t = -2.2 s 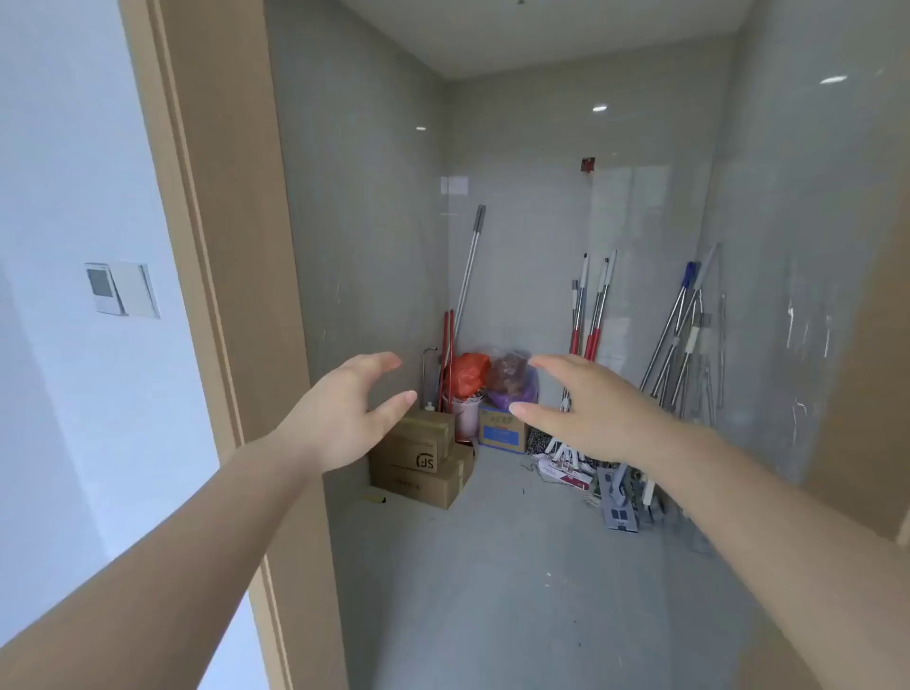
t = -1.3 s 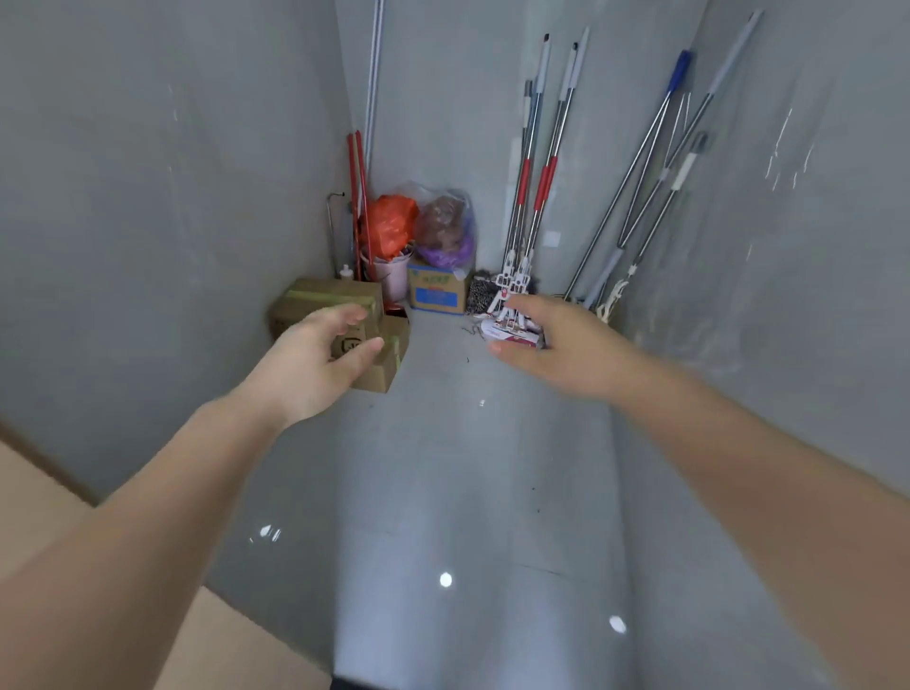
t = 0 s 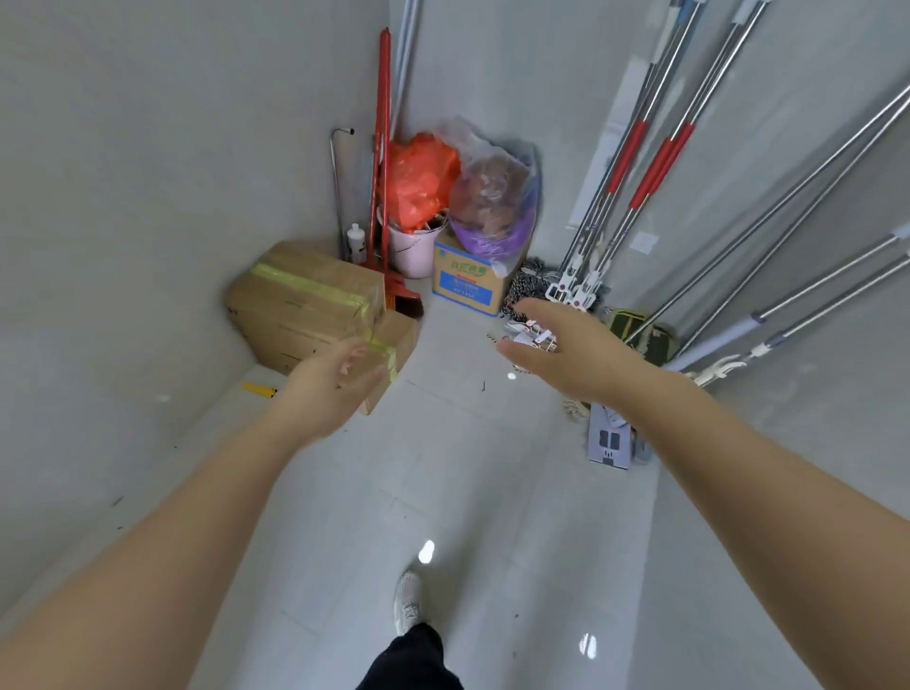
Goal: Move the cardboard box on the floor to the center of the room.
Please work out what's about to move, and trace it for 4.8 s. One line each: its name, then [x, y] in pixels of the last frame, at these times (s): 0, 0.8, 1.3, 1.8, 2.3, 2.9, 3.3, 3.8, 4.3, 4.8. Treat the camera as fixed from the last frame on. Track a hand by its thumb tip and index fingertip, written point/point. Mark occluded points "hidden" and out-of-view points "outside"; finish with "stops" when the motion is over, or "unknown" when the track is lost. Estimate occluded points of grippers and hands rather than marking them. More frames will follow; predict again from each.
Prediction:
cardboard box with yellow tape: [303, 302] [303, 302] [303, 302] [303, 302] [303, 302] [317, 311] [359, 335] [355, 337] [348, 369] [351, 460]
left hand: [381, 366]/[371, 342] [442, 202]/[429, 198] [391, 185]/[376, 187] [330, 178]/[315, 183] [307, 241]/[291, 250] [319, 290]/[296, 299] [349, 312]/[327, 321] [375, 333]/[363, 351] [387, 363]/[382, 384] [415, 444]/[419, 474]
right hand: [501, 340]/[514, 297] [503, 181]/[513, 187] [422, 153]/[410, 147] [344, 140]/[328, 149] [295, 224]/[279, 223] [270, 283]/[249, 269] [308, 294]/[292, 277] [314, 298]/[298, 280] [311, 325]/[288, 306] [319, 401]/[280, 383]

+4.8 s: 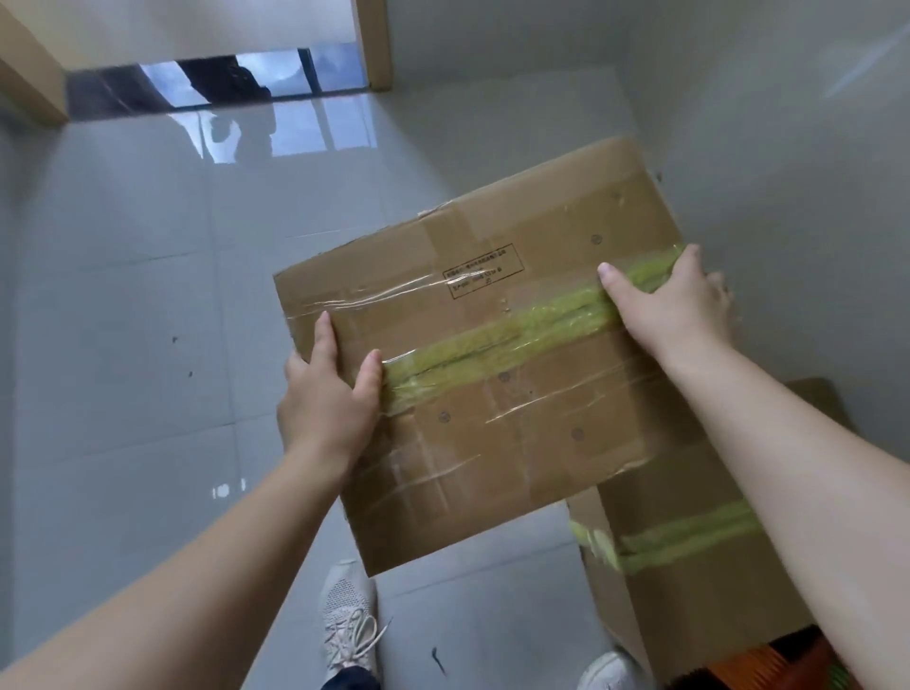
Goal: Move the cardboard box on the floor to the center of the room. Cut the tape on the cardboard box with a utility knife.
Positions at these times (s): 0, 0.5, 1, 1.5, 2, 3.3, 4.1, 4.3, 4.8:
cardboard box with yellow tape: [498, 346] [354, 268] [336, 279] [358, 289] [421, 285] stops
yellow utility knife: [699, 355] [699, 355] [699, 355] [699, 355] [699, 355] [704, 350] [571, 274] [560, 272] [551, 271]
left hand: [372, 347]/[319, 303] [250, 252]/[195, 223] [284, 249]/[240, 225] [442, 248]/[429, 223] [558, 287]/[551, 270] [593, 309]/[596, 294] [566, 258]/[576, 268] [556, 259]/[562, 267] [550, 256]/[552, 266]
right hand: [606, 262]/[702, 240] [458, 229]/[534, 217] [429, 265]/[489, 262] [494, 263]/[511, 282] [609, 283]/[616, 304] [682, 357]/[692, 356] [561, 299]/[555, 287] [558, 282]/[545, 289] [546, 279]/[540, 272]

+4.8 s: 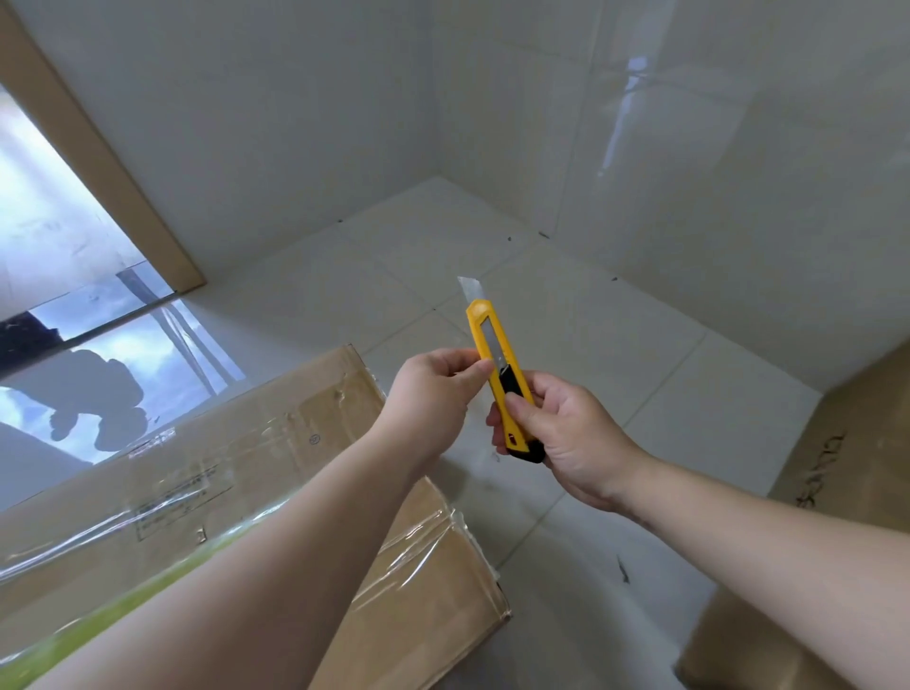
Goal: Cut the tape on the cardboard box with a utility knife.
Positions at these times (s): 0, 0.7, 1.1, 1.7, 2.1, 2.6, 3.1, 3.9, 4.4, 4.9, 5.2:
cardboard box with yellow tape: [220, 534] [220, 534] [220, 534] [220, 534] [220, 534] [220, 534] [220, 534] [220, 534] [220, 534] [220, 534] [180, 619]
yellow utility knife: [503, 378] [456, 418] [452, 427] [467, 441] [474, 442] [481, 450] [494, 488] [532, 534] [582, 568] [563, 563] [497, 592]
left hand: [488, 356]/[501, 368] [337, 414]/[317, 375] [329, 413]/[312, 379] [345, 408]/[337, 361] [345, 407]/[338, 360] [345, 406]/[336, 359] [345, 404]/[339, 359] [345, 404]/[337, 357] [345, 402]/[340, 357] [345, 407]/[338, 361] [291, 411]/[276, 376]
right hand: [505, 395]/[488, 390] [446, 410]/[435, 383] [445, 420]/[426, 396] [453, 432]/[428, 413] [458, 434]/[437, 419] [462, 442]/[442, 435] [481, 480]/[461, 476] [532, 535]/[499, 522] [575, 566]/[548, 563] [547, 631]/[579, 568] [478, 663]/[518, 605]

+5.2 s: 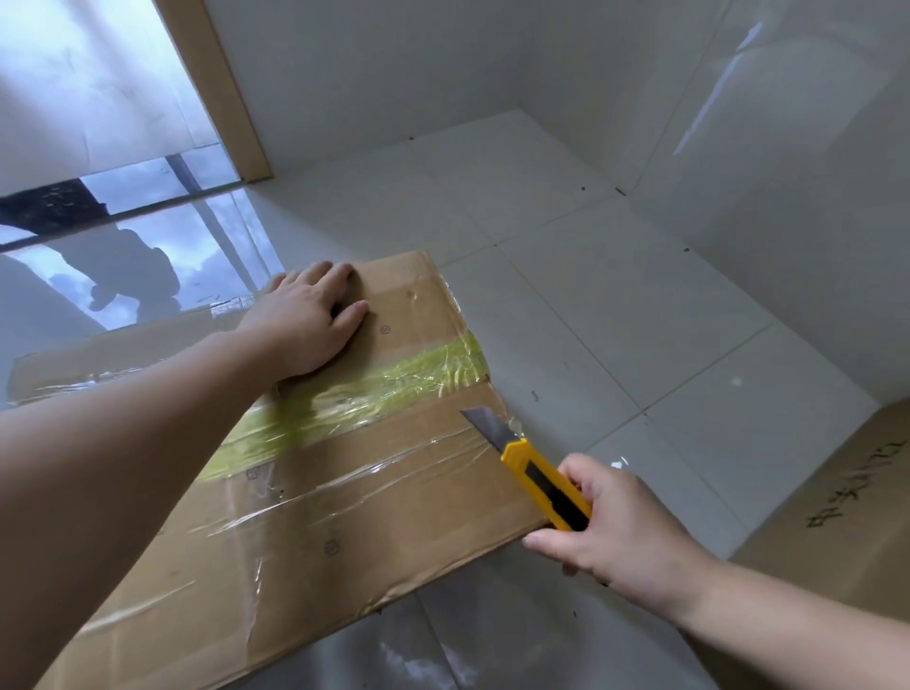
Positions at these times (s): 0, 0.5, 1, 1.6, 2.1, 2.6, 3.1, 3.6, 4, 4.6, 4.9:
cardboard box with yellow tape: [263, 448] [282, 429] [450, 402] [525, 335] [518, 334] [512, 307] [508, 259] [525, 260] stops
yellow utility knife: [552, 491] [576, 452] [644, 364] [646, 295] [636, 308] [644, 347] [691, 298] [692, 420] [692, 403] [675, 411] [663, 416]
left hand: [364, 300]/[350, 266] [345, 278]/[311, 280] [415, 293]/[391, 251] [473, 288]/[459, 247] [447, 319]/[450, 290] [518, 470]/[549, 362] [566, 380]/[548, 305] [509, 411]/[523, 344] [516, 410]/[524, 342] [525, 389]/[529, 331] [526, 387]/[524, 327]
right hand: [520, 548]/[562, 510] [520, 454]/[562, 458] [596, 356]/[640, 372] [615, 294]/[654, 306] [597, 308]/[642, 320] [607, 391]/[668, 376] [659, 341]/[706, 326] [691, 384]/[675, 403] [694, 365]/[670, 385] [677, 366]/[655, 383] [658, 369]/[634, 387]

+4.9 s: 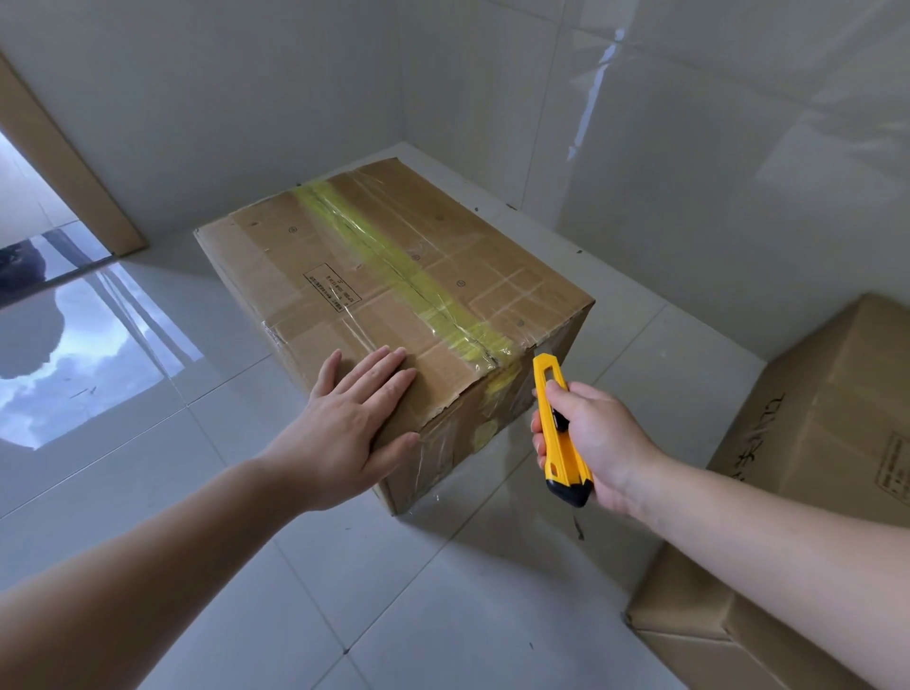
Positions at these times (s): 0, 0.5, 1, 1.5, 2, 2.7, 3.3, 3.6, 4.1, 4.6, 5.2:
cardboard box with yellow tape: [402, 299] [402, 299] [402, 299] [402, 299] [402, 299] [398, 300] [402, 297] [411, 370] [436, 378] stops
yellow utility knife: [560, 428] [551, 451] [512, 486] [463, 547] [476, 558] [597, 436] [584, 376] [549, 365] [476, 303] [394, 270] [360, 272]
left hand: [418, 431]/[414, 366] [401, 406]/[412, 367] [396, 401]/[412, 367] [394, 401]/[412, 366] [393, 401]/[410, 366] [454, 406]/[427, 393] [437, 403]/[416, 412] [495, 533]/[474, 527] [320, 344]/[314, 363] [286, 254]/[295, 249] [289, 246]/[303, 258]
right hand: [546, 382]/[530, 405] [531, 408]/[522, 435] [485, 437]/[481, 469] [434, 494]/[432, 528] [444, 504]/[445, 540] [587, 392]/[574, 414] [570, 333]/[560, 362] [532, 323]/[523, 349] [475, 301]/[478, 308] [389, 272]/[375, 228] [382, 288]/[355, 238]

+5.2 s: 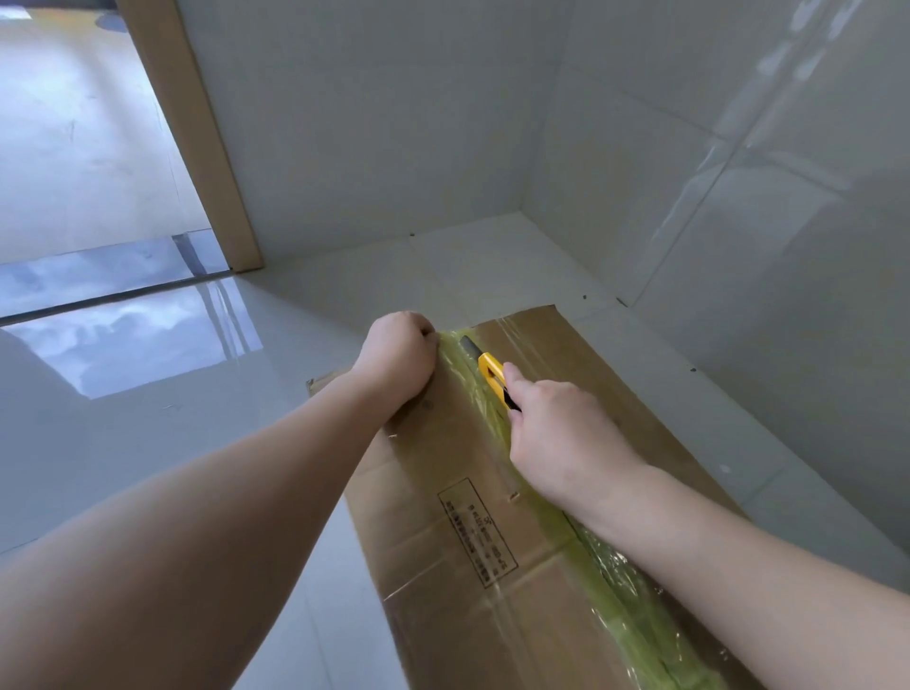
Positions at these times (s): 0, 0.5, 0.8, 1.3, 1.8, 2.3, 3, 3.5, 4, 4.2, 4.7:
yellow utility knife: [502, 384] [484, 374] [495, 382] [487, 383] [487, 383] [490, 387] [512, 417] [522, 444] [538, 468] [538, 469] [561, 510]
left hand: [423, 328]/[430, 341] [417, 336]/[421, 348] [420, 334]/[426, 352] [424, 331]/[431, 342] [426, 327]/[431, 339] [426, 328]/[431, 340] [430, 331]/[436, 340] [426, 331]/[433, 346] [443, 379]/[481, 369] [447, 395]/[489, 394] [453, 404]/[489, 407]
right hand: [523, 409]/[504, 345] [489, 385]/[481, 337] [505, 394]/[488, 352] [506, 400]/[482, 355] [511, 403]/[486, 358] [512, 402]/[487, 361] [536, 439]/[505, 384] [546, 468]/[517, 400] [569, 490]/[540, 417] [568, 489]/[540, 414] [594, 534]/[559, 451]

